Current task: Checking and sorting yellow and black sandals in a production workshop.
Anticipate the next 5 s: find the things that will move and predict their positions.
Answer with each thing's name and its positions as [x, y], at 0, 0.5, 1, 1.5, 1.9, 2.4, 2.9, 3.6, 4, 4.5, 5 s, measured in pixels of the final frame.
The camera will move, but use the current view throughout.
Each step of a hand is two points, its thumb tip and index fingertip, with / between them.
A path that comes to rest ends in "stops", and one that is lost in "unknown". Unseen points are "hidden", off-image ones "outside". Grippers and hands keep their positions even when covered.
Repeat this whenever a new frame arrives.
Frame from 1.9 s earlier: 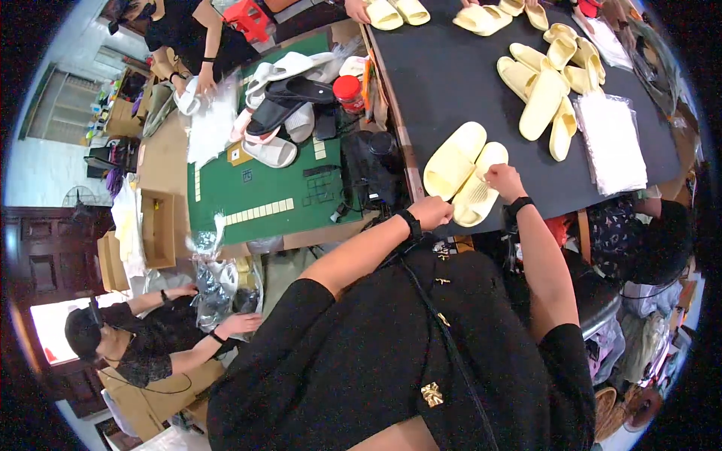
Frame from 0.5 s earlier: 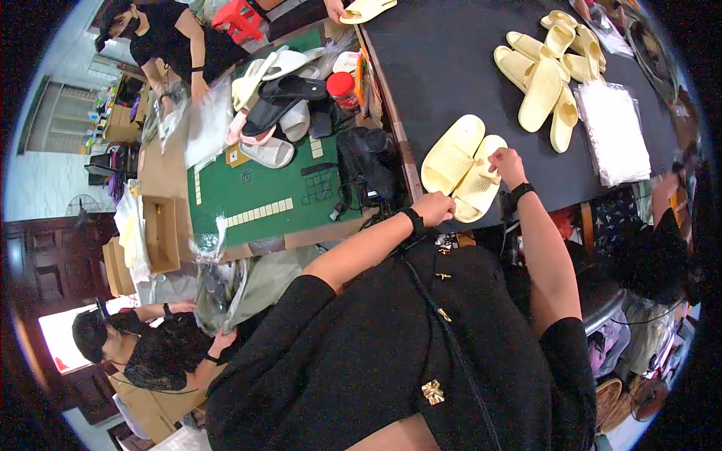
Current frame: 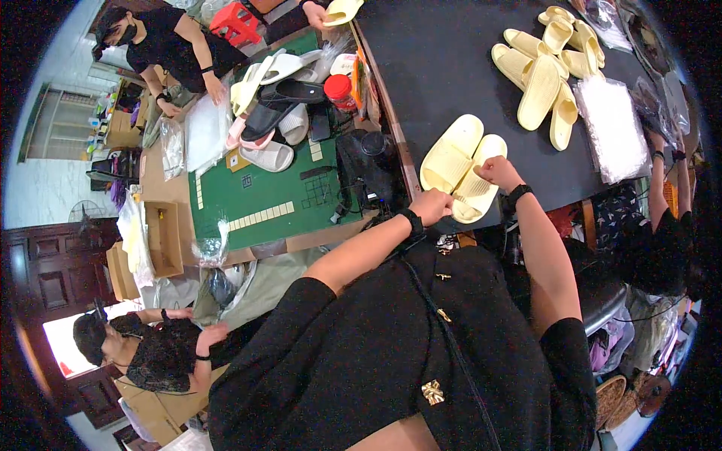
left hand: [450, 213]/[449, 209] [448, 216]/[444, 214] [449, 199]/[448, 198] [449, 179]/[447, 184] [432, 176]/[433, 181] [436, 182]/[438, 183] [437, 182]/[438, 182] [434, 175]/[436, 177] [434, 175]/[435, 177] [436, 179]/[438, 180] [437, 180]/[439, 182]
right hand: [479, 172]/[487, 176] [477, 171]/[484, 177] [463, 191]/[459, 186] [467, 195]/[466, 196] [439, 185]/[440, 184] [442, 188]/[445, 191] stops

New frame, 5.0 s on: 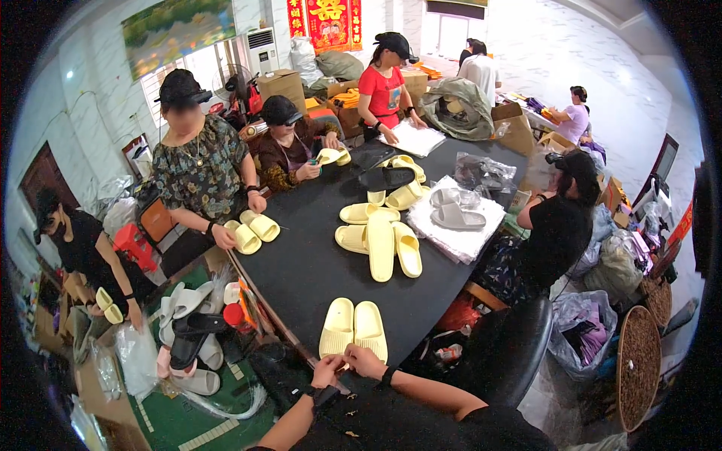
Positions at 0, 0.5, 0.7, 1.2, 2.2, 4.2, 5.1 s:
yellow slide sandal: [337, 327] [337, 327] [337, 327] [337, 327] [193, 383] [165, 415] [165, 415]
yellow slide sandal: [370, 331] [370, 331] [370, 331] [370, 331] [214, 368] [171, 443] [171, 443]
yellow slide sandal: [380, 247] [380, 247] [380, 247] [380, 247] [380, 247] [380, 247] [359, 251]
left hand: [339, 357]/[342, 358] [327, 351]/[330, 353] [335, 347]/[336, 350] [342, 322]/[343, 319] [225, 372]/[222, 370] outside outside
right hand: [344, 357]/[348, 357] [350, 359]/[352, 359] [352, 359]/[349, 349] [412, 331]/[416, 344] [431, 299]/[428, 309] [384, 254]/[383, 258] [364, 256]/[359, 258]

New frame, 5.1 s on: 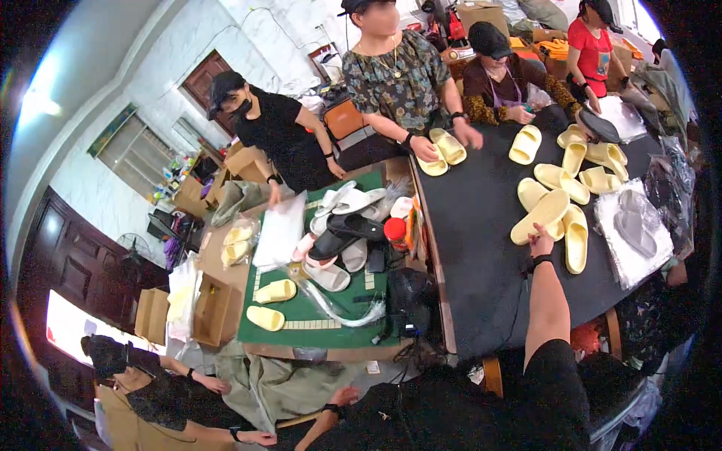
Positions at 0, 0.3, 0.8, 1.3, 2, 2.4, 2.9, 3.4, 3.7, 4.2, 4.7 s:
yellow slide sandal: [539, 216] [520, 231] [492, 313] [492, 313] [514, 311] [517, 308] [473, 308] [295, 318] [288, 326] stops
yellow slide sandal: [575, 239] [553, 239] [506, 262] [493, 251] [504, 279] [510, 275] [471, 261] [264, 308] [269, 315] stops
left hand: [351, 387]/[358, 389] [360, 378]/[361, 373] [446, 309]/[451, 302] [470, 256]/[468, 237] [473, 317]/[492, 294] [485, 296]/[496, 288] [447, 287]/[447, 281] [287, 341]/[275, 331] [374, 373]/[374, 369] [383, 363]/[384, 360] [396, 373]/[402, 366]
right hand: [540, 224]/[535, 223] [532, 260]/[535, 255] [537, 333]/[535, 332] [537, 326]/[528, 321] [510, 317]/[504, 314] [543, 342]/[535, 337] [570, 339]/[561, 335] [545, 308]/[535, 310] [563, 318]/[555, 316] [577, 395]/[568, 395] [538, 387]/[533, 392]

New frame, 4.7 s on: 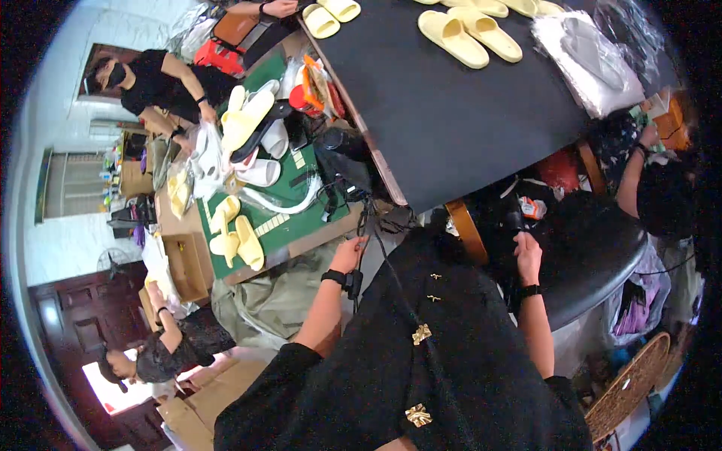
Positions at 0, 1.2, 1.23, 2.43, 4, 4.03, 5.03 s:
yellow slide sandal: [452, 38] [452, 38] [452, 38] [418, 96] [421, 110] stops
yellow slide sandal: [487, 34] [487, 34] [487, 34] [460, 125] [456, 129] stops
thin clear plastic tie: hidden hidden hidden hidden [407, 163] [407, 163] [457, 54]
left hand: [361, 248]/[364, 238] [349, 247]/[348, 237] [347, 246]/[345, 236] [363, 240]/[360, 229] [392, 156]/[395, 162] [390, 156]/[393, 162] [381, 174]/[385, 166]
right hand: [520, 234]/[517, 240] [535, 244]/[536, 247] [533, 235]/[534, 239] [425, 103]/[426, 112] [420, 158]/[422, 158] [422, 156]/[423, 157] [473, 52]/[473, 59]

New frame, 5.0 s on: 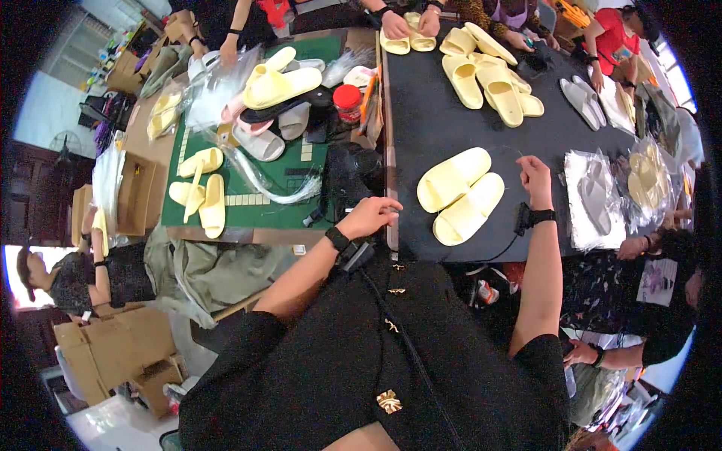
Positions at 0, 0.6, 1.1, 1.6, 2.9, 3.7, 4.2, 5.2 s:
thin clear plastic tie: [510, 151] [490, 192] [454, 201] [457, 206] [447, 217] [438, 205] [424, 223] [415, 216]
left hand: [394, 215]/[399, 209] [398, 219]/[400, 214] [418, 198]/[424, 195] [431, 212]/[432, 210] [424, 233]/[424, 231] [429, 220]/[425, 222] [419, 224]/[419, 224] [413, 213]/[413, 214]
right hand: [523, 158]/[519, 163] [503, 184]/[500, 189] [482, 197]/[480, 201] [474, 204]/[473, 205] [466, 206]/[466, 204] [454, 197]/[450, 190] [425, 229]/[427, 226] [418, 222]/[419, 222]

